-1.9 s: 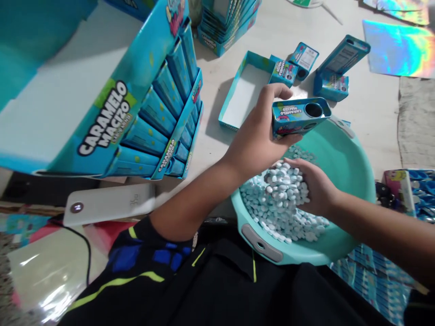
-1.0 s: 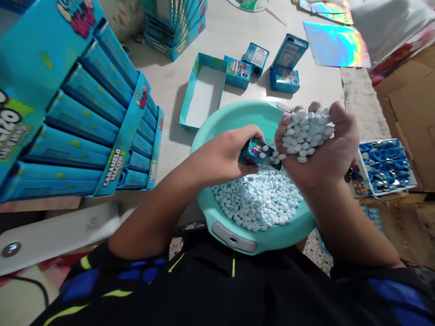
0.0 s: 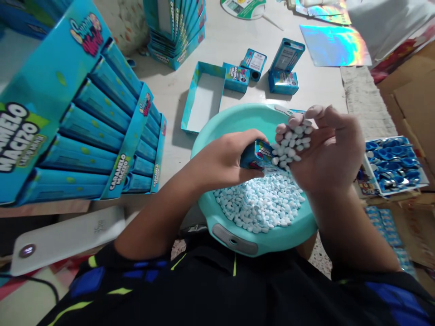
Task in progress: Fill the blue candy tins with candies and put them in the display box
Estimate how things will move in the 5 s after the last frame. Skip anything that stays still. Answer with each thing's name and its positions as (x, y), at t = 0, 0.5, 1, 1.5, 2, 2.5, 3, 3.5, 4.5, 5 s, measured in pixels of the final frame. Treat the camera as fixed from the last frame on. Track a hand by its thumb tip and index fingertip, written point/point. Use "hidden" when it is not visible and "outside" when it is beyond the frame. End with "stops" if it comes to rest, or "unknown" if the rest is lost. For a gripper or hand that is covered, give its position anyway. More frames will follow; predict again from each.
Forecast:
blue candy tin: (258, 156) (259, 155) (258, 142) (252, 139) (250, 137) (252, 143) (265, 131) (374, 143) (339, 145) (339, 145)
handful of pale blue candies: (292, 142) (277, 156) (281, 143) hidden hidden hidden hidden hidden hidden hidden
left hand: (265, 176)/(268, 149) (266, 174)/(267, 148) (266, 162)/(261, 133) (262, 155)/(256, 128) (260, 152)/(253, 126) (263, 160)/(260, 132) (255, 163)/(254, 131) (238, 183)/(236, 166) (248, 176)/(237, 172) (250, 170)/(239, 164)
right hand: (324, 111)/(283, 122) (291, 138)/(270, 152) (293, 133)/(281, 148) (280, 134)/(275, 137) (279, 136)/(273, 126) (281, 136)/(277, 133) (272, 142)/(276, 110) (374, 145)/(407, 128) (369, 179)/(365, 176) (365, 179)/(355, 175)

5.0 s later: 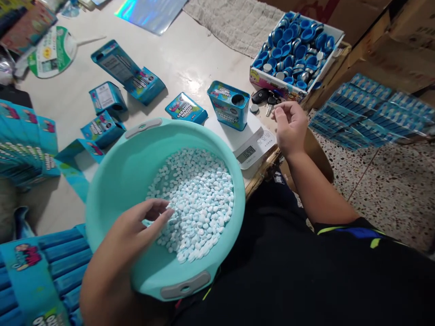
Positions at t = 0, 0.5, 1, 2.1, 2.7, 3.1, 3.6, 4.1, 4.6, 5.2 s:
blue candy tin: (228, 106) (231, 110) (183, 142) (237, 99) (232, 112) (232, 112) (232, 112) (186, 136) (142, 172) (228, 115)
left hand: (176, 210)/(171, 209) (176, 213)/(175, 207) (179, 217)/(181, 208) (177, 216)/(180, 207) (184, 218)/(179, 213) (183, 219)/(178, 216) (185, 219)/(180, 217) (185, 223)/(181, 220) (185, 224)/(183, 220) (184, 219)/(181, 219)
right hand: (278, 109)/(273, 110) (222, 124)/(226, 93) (183, 170)/(158, 161) (224, 120)/(245, 80) (289, 105)/(283, 89) (279, 97)/(273, 96) (241, 121)/(253, 88) (200, 150)/(180, 140) (179, 172)/(137, 181) (225, 124)/(232, 96)

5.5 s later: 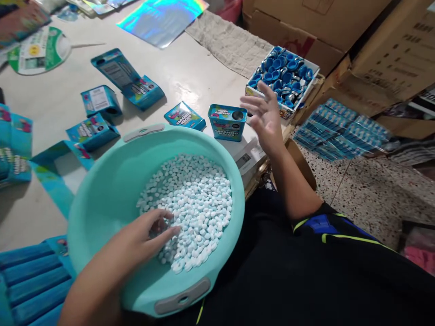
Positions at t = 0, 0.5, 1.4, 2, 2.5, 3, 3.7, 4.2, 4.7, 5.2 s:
left hand: (181, 225)/(171, 221) (181, 226)/(171, 225) (182, 243)/(175, 233) (175, 238)/(171, 239) (172, 236)/(175, 236) (173, 226)/(174, 232) (174, 236)/(176, 239) (166, 248)/(181, 247) (163, 253)/(172, 228) (174, 265)/(178, 221)
right hand: (238, 124)/(246, 86) (287, 96)/(263, 98) (238, 132)/(234, 103) (191, 245)/(195, 253) (199, 164)/(186, 167) (192, 196)/(175, 186) (177, 254)/(180, 235) (179, 254)/(173, 256) (180, 241)/(177, 247) (182, 240)/(179, 246)

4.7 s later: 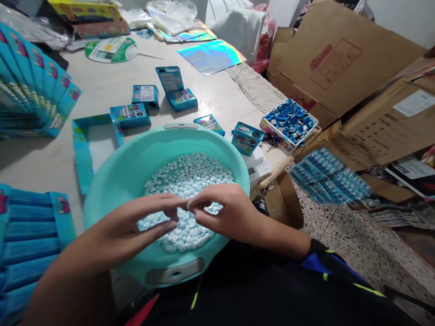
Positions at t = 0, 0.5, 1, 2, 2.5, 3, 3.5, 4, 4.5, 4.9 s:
blue candy tin: (247, 139) (247, 139) (247, 139) (247, 139) (97, 49) hidden hidden hidden hidden hidden
blue candy tin: (130, 115) (130, 115) (130, 115) (130, 115) (130, 115) (130, 115) (130, 115) (134, 128) (105, 133) (119, 169)
left hand: (174, 218)/(196, 193) (176, 235)/(194, 196) (183, 212)/(183, 197) (181, 207)/(177, 210) unknown
right hand: (192, 211)/(188, 215) (198, 207)/(194, 211) (269, 137)/(265, 131) (266, 150)/(274, 133) unknown

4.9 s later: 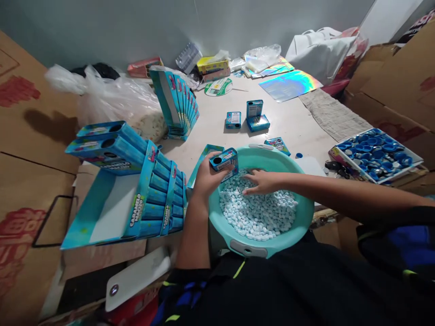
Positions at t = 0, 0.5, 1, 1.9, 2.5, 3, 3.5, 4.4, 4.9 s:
blue candy tin: (224, 164) (231, 168) (237, 169) (238, 171) (230, 165) (235, 179) (235, 184) (233, 170) (233, 168)
handful of pale blue candies: hidden hidden hidden hidden (240, 201) (241, 171) (238, 176) (234, 164) (234, 163)
left hand: (235, 167)/(224, 155) (240, 176)/(233, 163) (242, 177)/(237, 164) (241, 179)/(238, 167) (236, 172)/(224, 160) (242, 189)/(243, 175) (244, 193)/(244, 175) (235, 173)/(230, 163) (235, 173)/(230, 163)
right hand: (242, 193)/(241, 178) (249, 241)/(241, 223) (275, 216)/(258, 185) unknown

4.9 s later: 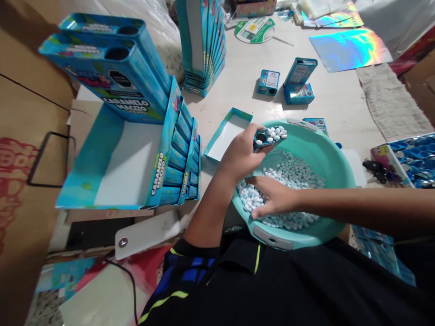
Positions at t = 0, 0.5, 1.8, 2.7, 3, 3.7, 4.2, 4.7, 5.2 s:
blue candy tin: (268, 140) (270, 143) hidden (269, 149) (269, 153) (269, 157) (267, 160) (261, 163) (261, 163)
handful of pale blue candies: (251, 197) (252, 192) (287, 159) (270, 143) (269, 148) (268, 151) hidden hidden hidden
left hand: (271, 147)/(267, 133) (270, 151)/(269, 138) (281, 174)/(286, 158) (276, 156)/(273, 136) (276, 160)/(276, 132) (273, 161)/(280, 147) (271, 160)/(272, 137) (256, 157)/(275, 136) (257, 151)/(265, 137)
right hand: (248, 218)/(238, 188) (247, 205)/(249, 196) (287, 141)/(288, 144) (288, 141)/(281, 146) (285, 144)/(276, 152) (276, 155)/(272, 154) (274, 163)/(267, 157) (278, 159)/(262, 149) (275, 153)/(260, 157)

